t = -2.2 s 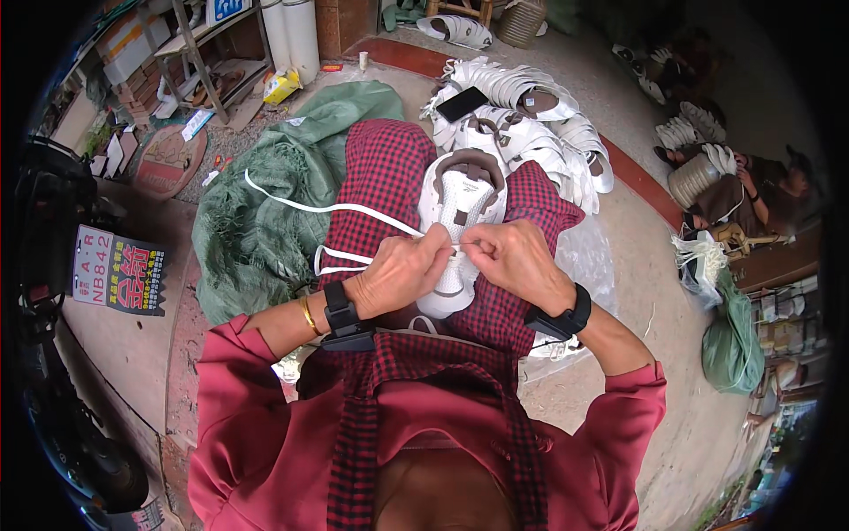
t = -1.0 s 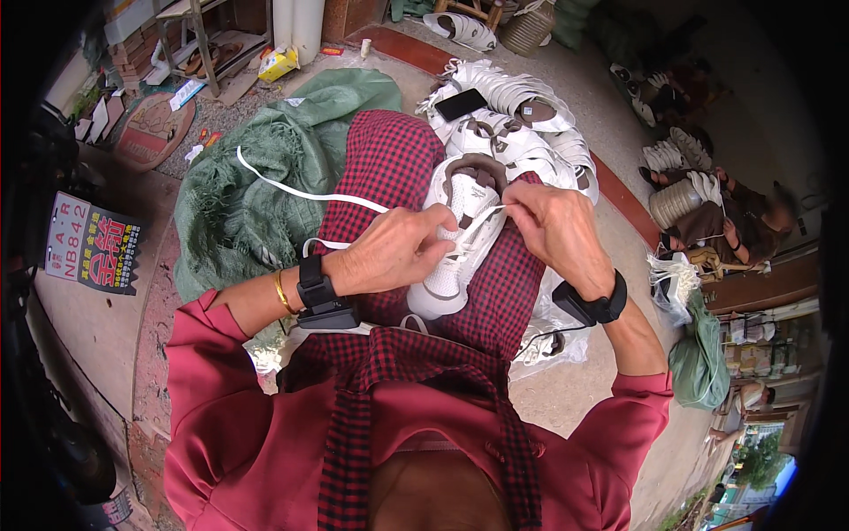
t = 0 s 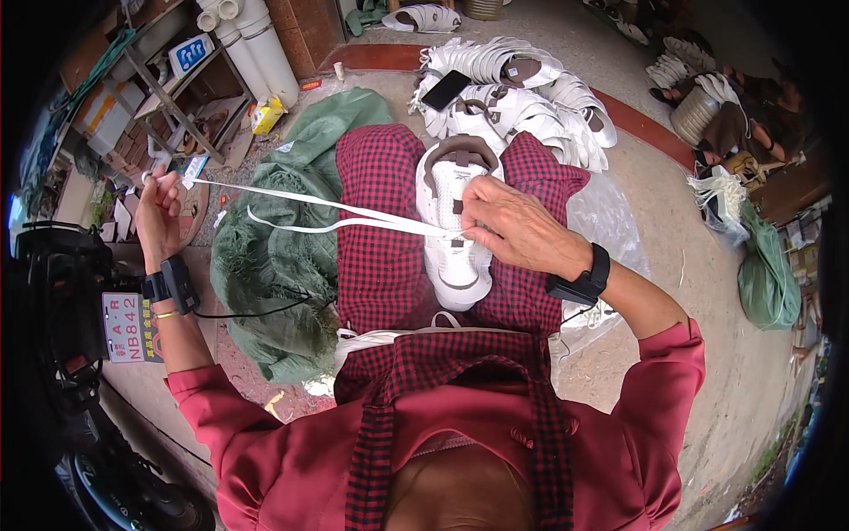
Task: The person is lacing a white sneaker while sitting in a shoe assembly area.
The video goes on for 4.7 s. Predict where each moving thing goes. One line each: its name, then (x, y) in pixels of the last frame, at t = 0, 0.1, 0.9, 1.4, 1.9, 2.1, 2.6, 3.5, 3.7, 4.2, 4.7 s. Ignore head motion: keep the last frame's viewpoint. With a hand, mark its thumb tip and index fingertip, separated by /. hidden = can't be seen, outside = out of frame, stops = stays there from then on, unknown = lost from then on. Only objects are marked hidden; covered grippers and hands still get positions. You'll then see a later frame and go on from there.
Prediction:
white flat shoelace: (378, 219) (375, 217) (404, 227) (422, 232) (396, 225) (414, 220) (412, 223) (408, 223) (408, 222) (409, 227) (402, 237)
left hand: (149, 179)/(162, 167) (195, 177)/(202, 174) (408, 233)/(402, 223) (410, 236)/(402, 226) (401, 249)/(390, 246) (395, 216)/(380, 220) (391, 220)/(379, 223) (188, 213)/(194, 197) (228, 219)/(242, 196) (325, 235)/(339, 213) (125, 297)/(121, 280)
right hand: (473, 231)/(477, 224) (478, 230)/(479, 222) (471, 238)/(473, 233) (467, 217)/(464, 211) (410, 221)/(422, 212) (411, 179)/(425, 178) (382, 144)/(387, 164) (494, 188)/(484, 180) (476, 200)/(467, 192) (455, 213)/(447, 204) (456, 214)/(448, 205)

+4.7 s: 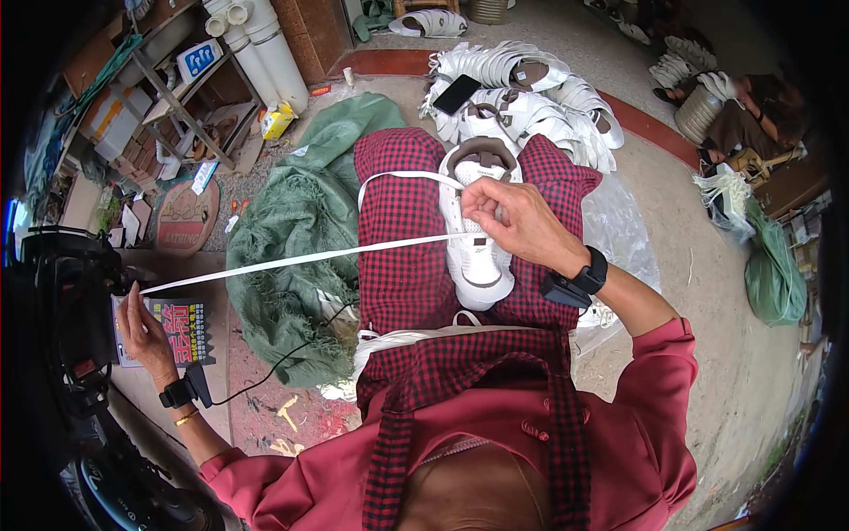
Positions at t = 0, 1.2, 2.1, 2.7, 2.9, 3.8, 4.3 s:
white flat shoelace: (424, 238) (446, 237) (449, 242) (484, 221) (486, 219) (468, 227) (481, 211)
left hand: (137, 301)/(133, 283) (440, 235)/(441, 229) (447, 234)/(450, 225) (441, 232)/(454, 223) (437, 240)/(457, 220) (431, 221)/(424, 219) (432, 206)/(440, 183)
right hand: (477, 214)/(469, 206) (469, 225)/(461, 204) (470, 228)/(461, 189) (664, 159)/(666, 154) (668, 187)/(667, 177) (511, 221)/(529, 234) (587, 190)/(587, 193)

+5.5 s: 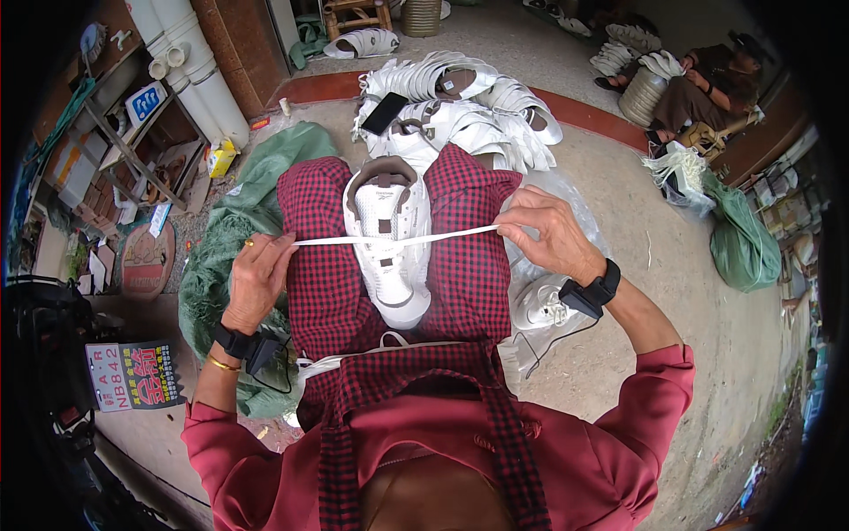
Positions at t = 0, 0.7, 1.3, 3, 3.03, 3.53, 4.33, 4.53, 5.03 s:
white flat shoelace: (393, 242) (381, 245) (374, 251) (396, 256) (397, 256) (401, 248) (394, 251) stops
left hand: (290, 250)/(291, 237) (123, 277)/(121, 261) (128, 283)/(123, 268) (350, 252)/(354, 250) (351, 249)/(354, 248) (371, 239)/(361, 238) (348, 204)/(357, 205) (356, 218)/(359, 223) (361, 219)/(364, 224)
right hand: (502, 233)/(501, 224) (653, 191)/(646, 180) (597, 182)/(596, 171) (441, 240)/(433, 242) (439, 235)/(430, 238) (394, 192)/(396, 210) (400, 237)/(407, 231) (399, 235)/(412, 232) (407, 227)/(416, 229)

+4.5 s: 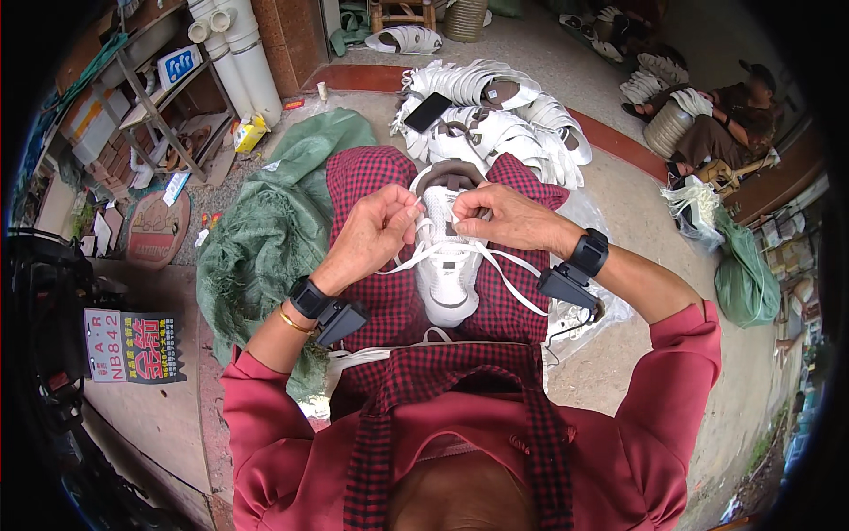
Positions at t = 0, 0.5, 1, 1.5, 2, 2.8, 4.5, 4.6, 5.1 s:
left hand: (417, 209)/(418, 215) (421, 211)/(422, 217) (424, 212)/(423, 217) (425, 211)/(422, 217) (419, 220)/(418, 218) (412, 221)/(409, 226) (429, 235)/(431, 231) (427, 236)/(429, 231) (427, 235)/(432, 217)
right hand: (456, 232)/(466, 231) (466, 226)/(473, 229) (490, 226)/(493, 227) (462, 236)/(468, 230) (460, 237)/(479, 223) (448, 225)/(462, 218) (440, 211)/(431, 193) (441, 212)/(429, 192) (447, 213)/(436, 192)

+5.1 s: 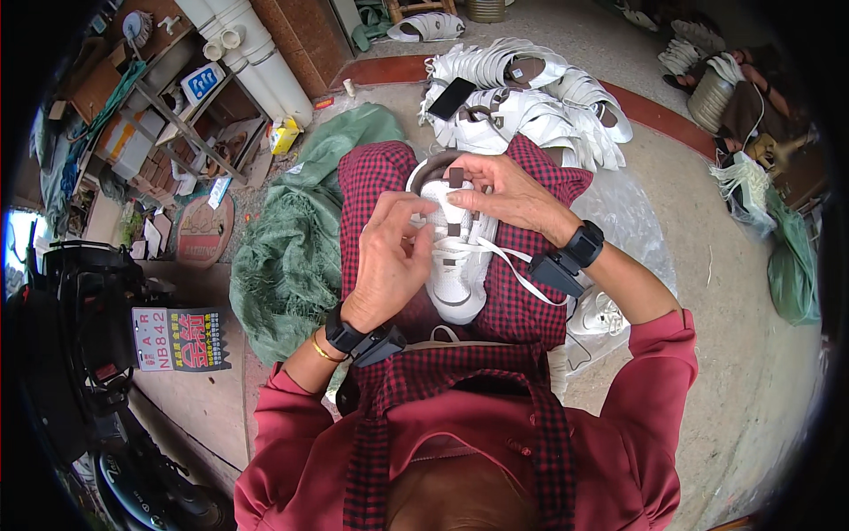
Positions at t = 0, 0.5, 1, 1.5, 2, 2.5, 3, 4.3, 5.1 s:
white flat shoelace: (462, 247) (460, 248) (451, 244) (470, 241) (466, 242) (456, 237) (455, 234) stops
left hand: (430, 231)/(431, 212) (442, 228)/(455, 171) (455, 226)/(465, 184) (444, 226)/(451, 178) (428, 224)/(404, 216) (319, 210)/(312, 200) (394, 190)/(395, 173) (422, 213)/(415, 188) (438, 245)/(432, 221)
right hand: (449, 207)/(441, 186) (482, 192)/(480, 166) (477, 235)/(475, 208) (538, 212)/(544, 207) (527, 213)/(523, 199) (579, 177)/(582, 178) (518, 185)/(510, 174) (499, 162)/(504, 175) (533, 189)/(535, 181)

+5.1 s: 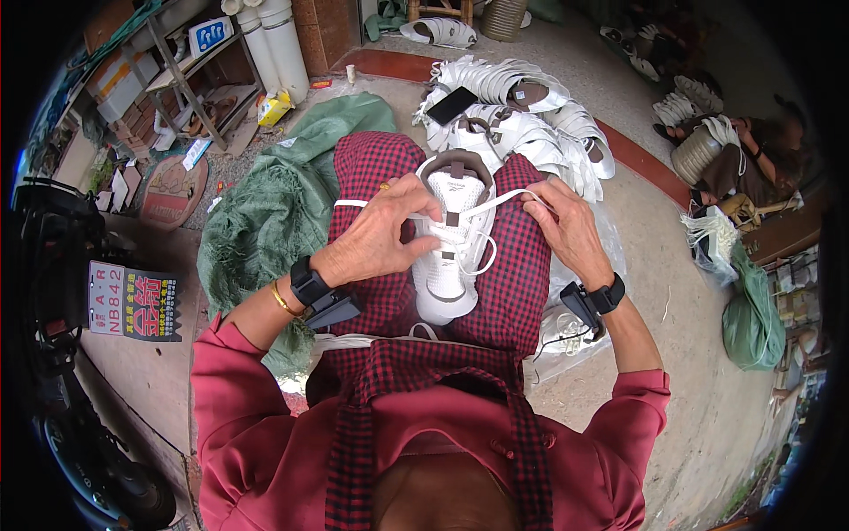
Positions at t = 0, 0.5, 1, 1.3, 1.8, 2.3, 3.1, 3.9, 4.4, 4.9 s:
white flat shoelace: (452, 230) (452, 234) (456, 231) (461, 231) (461, 247) (463, 238) (449, 227) (449, 226) (446, 224) (457, 220)
left hand: (430, 242)/(430, 217) (418, 226)/(408, 213) (418, 229)/(408, 217) (435, 237)/(437, 215) (451, 274)/(445, 265) (438, 239)/(442, 222) (359, 183)/(343, 195) (410, 222)/(407, 209) (343, 205)/(355, 188) (137, 194)/(141, 177)
right hand: (529, 204)/(531, 198) (503, 287)/(493, 281) (501, 239)/(490, 230) (511, 228)/(505, 217) (482, 263)/(480, 253) (501, 257)/(514, 255) (502, 239)/(501, 231) (488, 233)/(494, 222) (557, 223)/(559, 215) (717, 244)/(716, 229)

